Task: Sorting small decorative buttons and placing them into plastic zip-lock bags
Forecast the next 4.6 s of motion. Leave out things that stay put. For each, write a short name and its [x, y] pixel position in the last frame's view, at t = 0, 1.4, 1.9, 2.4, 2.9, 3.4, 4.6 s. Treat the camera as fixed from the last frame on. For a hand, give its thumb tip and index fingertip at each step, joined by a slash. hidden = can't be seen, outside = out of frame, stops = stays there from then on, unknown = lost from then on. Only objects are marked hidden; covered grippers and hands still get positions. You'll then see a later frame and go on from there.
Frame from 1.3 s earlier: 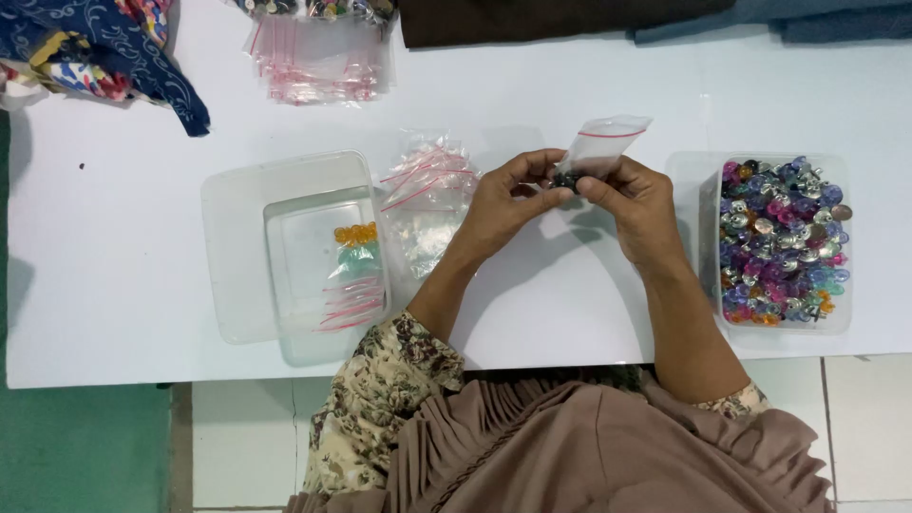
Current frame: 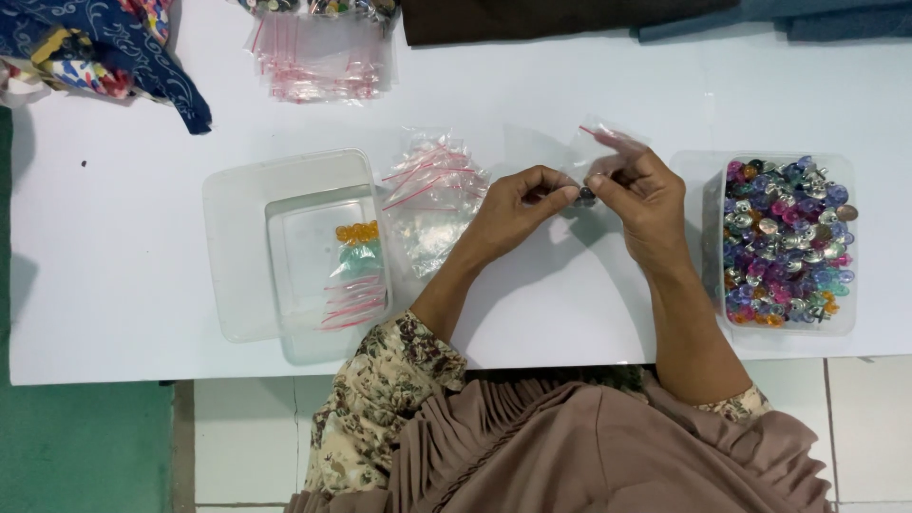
zip-lock bag of black buttons: [607, 165] [610, 161] [612, 167] [601, 164] [589, 160] [572, 165] [581, 167]
left hand: [579, 196]/[575, 189] [574, 194]/[569, 185] [578, 196]/[577, 185] [577, 190]/[576, 183] [573, 186]/[574, 176] [572, 192]/[565, 186] [560, 176]/[562, 168]
right hand: [587, 179]/[600, 134] [587, 179]/[612, 122] [585, 185]/[608, 128] [585, 179]/[605, 126] [581, 183]/[601, 132] [577, 189]/[599, 129] [571, 180]/[577, 167]

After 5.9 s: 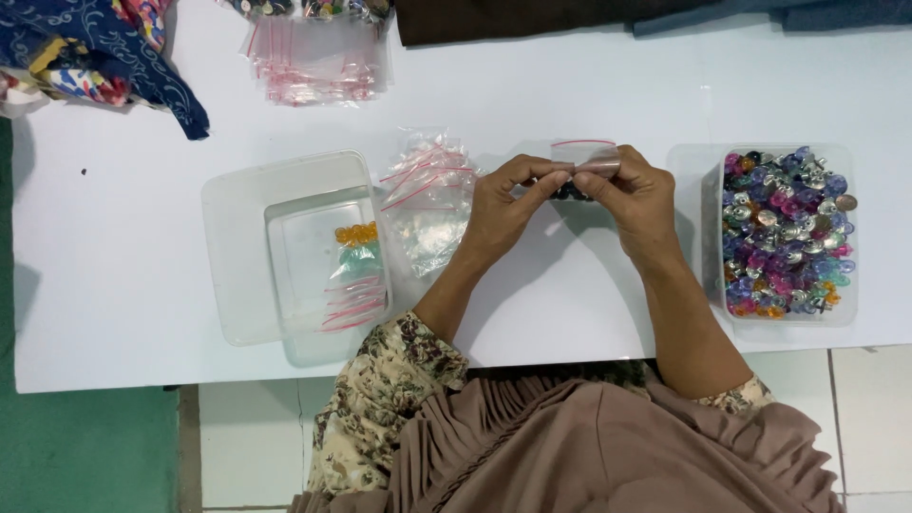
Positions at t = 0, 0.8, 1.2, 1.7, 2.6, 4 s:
right hand: [573, 177]/[578, 168] [591, 171]/[596, 159] [586, 171]/[587, 165] [580, 173]/[583, 167] [591, 170]/[595, 160] [572, 184]/[578, 171]

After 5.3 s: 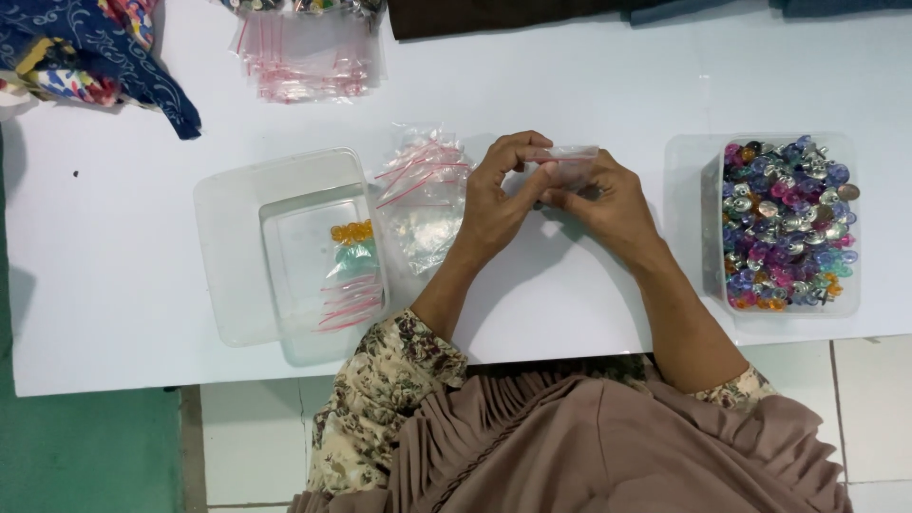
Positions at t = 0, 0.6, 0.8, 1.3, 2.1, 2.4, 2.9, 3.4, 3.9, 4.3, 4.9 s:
left hand: [553, 166]/[551, 154] [554, 165]/[552, 154] [549, 165]/[550, 154] [564, 173]/[560, 164] [580, 175]/[578, 165] [576, 172]/[574, 157] [564, 168]/[562, 162] [561, 169]/[557, 163] [565, 172]/[562, 169] [575, 175]/[574, 167] [554, 158]/[555, 153]
right hand: [539, 198]/[547, 187] [543, 190]/[567, 199] [547, 185]/[571, 200] [557, 181]/[563, 174] [584, 170]/[586, 154] [581, 171]/[584, 160] [586, 168]/[587, 158] [592, 164]/[595, 155] [557, 187]/[561, 173] [548, 194]/[552, 180] [554, 185]/[555, 175]

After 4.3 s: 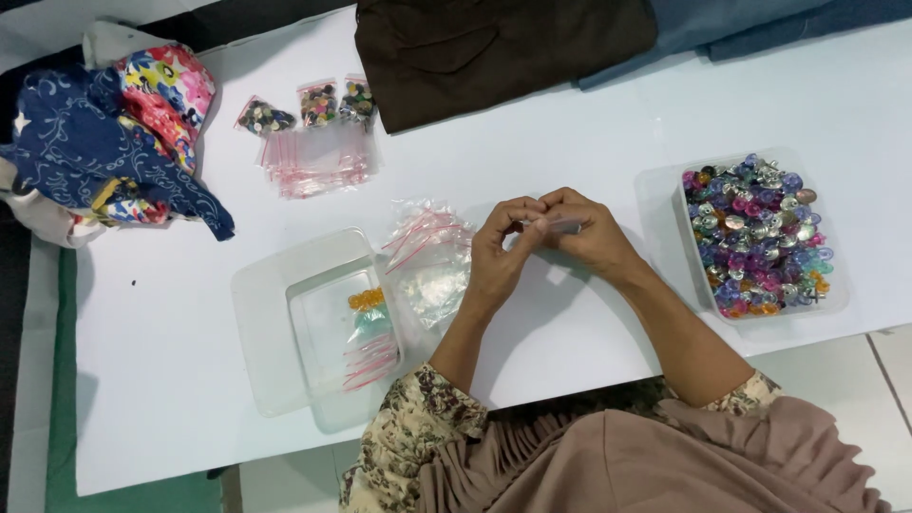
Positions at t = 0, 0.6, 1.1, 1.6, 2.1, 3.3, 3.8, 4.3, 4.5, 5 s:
zip-lock bag of black buttons: [551, 225] [541, 217] [532, 220] [475, 270] [321, 314] [341, 337] [350, 330] [364, 315] stops
left hand: [545, 223]/[544, 217] [526, 212]/[527, 207] [534, 215]/[530, 210] [441, 295]/[411, 252] [338, 370]/[351, 336] [308, 351]/[329, 334] [323, 314]/[323, 288] [341, 315]/[343, 304] [337, 318]/[332, 301] [580, 296]/[585, 265]
right hand: [531, 242]/[531, 230] [535, 234]/[534, 225] [537, 223]/[535, 204] [492, 254]/[489, 249] [329, 294]/[326, 285] [359, 339]/[353, 336] [355, 331]/[347, 326] [377, 347]/[367, 340] [425, 340]/[414, 334] [709, 311]/[695, 300]

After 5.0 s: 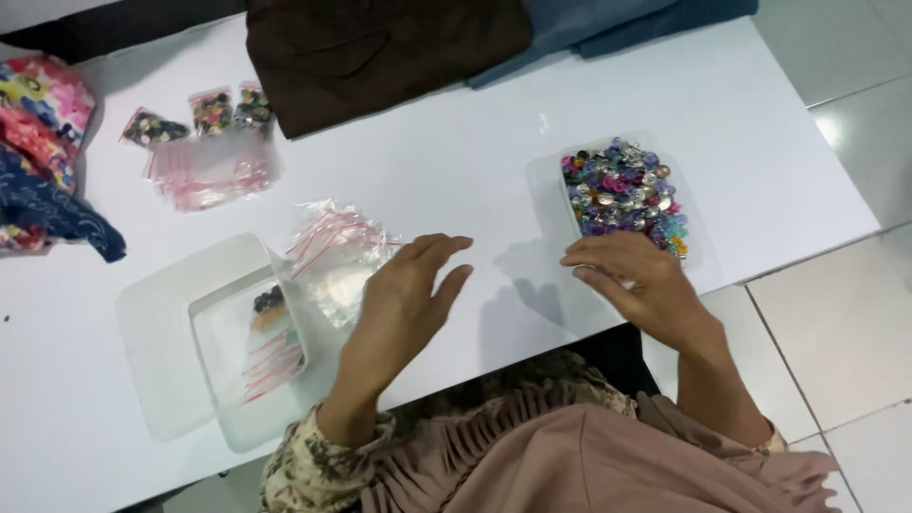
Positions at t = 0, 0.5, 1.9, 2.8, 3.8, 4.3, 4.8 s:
pink button: hidden [613, 175] [456, 257] stops
pink button: hidden [631, 182] [467, 255] stops
pink button: hidden hidden hidden hidden [548, 244] [457, 275] [456, 277]
pink button: hidden hidden hidden hidden [577, 247] [474, 273] [474, 275]
left hand: [465, 271]/[468, 242] [607, 185]/[611, 171] [459, 262]/[450, 251] [606, 247]/[607, 238] [545, 246]/[541, 234] [454, 279]/[449, 271] [458, 281]/[451, 269]
right hand: [579, 273]/[566, 264] [639, 190]/[639, 179] [472, 258]/[468, 248] [642, 244]/[645, 229] [574, 247]/[578, 233] [473, 275]/[467, 265] [473, 276]/[467, 263]

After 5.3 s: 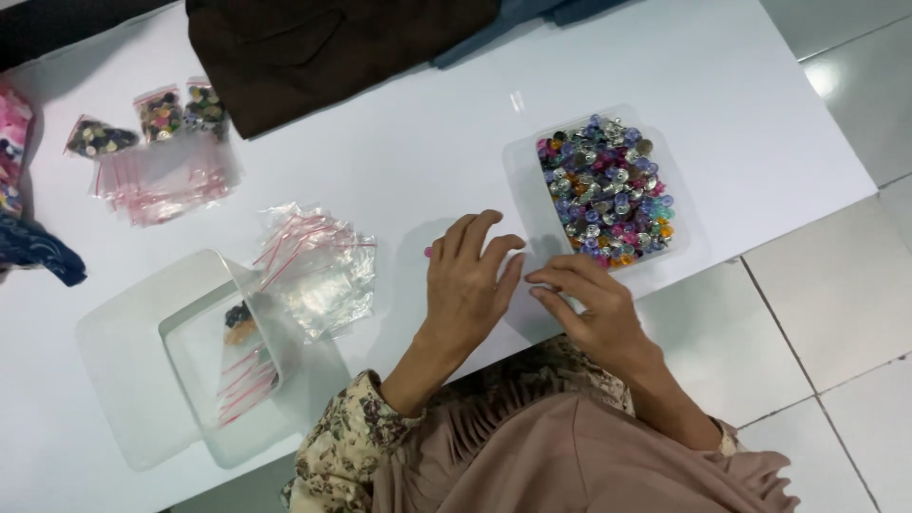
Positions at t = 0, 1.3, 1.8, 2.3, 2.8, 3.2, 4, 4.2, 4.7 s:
pink button: hidden hidden hidden hidden hidden hidden [556, 214] [464, 260] [433, 300]
pink button: hidden hidden hidden hidden hidden hidden [588, 213] [506, 258] [454, 295]
left hand: [519, 255]/[518, 243] [586, 224]/[581, 214] [420, 234]/[416, 225] [426, 235]/[425, 223] [582, 210]/[584, 198] [641, 174]/[638, 172] [560, 220]/[547, 201] [471, 264]/[459, 251] [442, 305]/[429, 297]
right hand: [533, 287]/[528, 275] [603, 224]/[607, 218] [442, 233]/[444, 228] [449, 235]/[444, 221] [618, 223]/[618, 210] [666, 190]/[666, 180] [585, 216]/[587, 206] [504, 258]/[504, 248] [453, 298]/[448, 287]

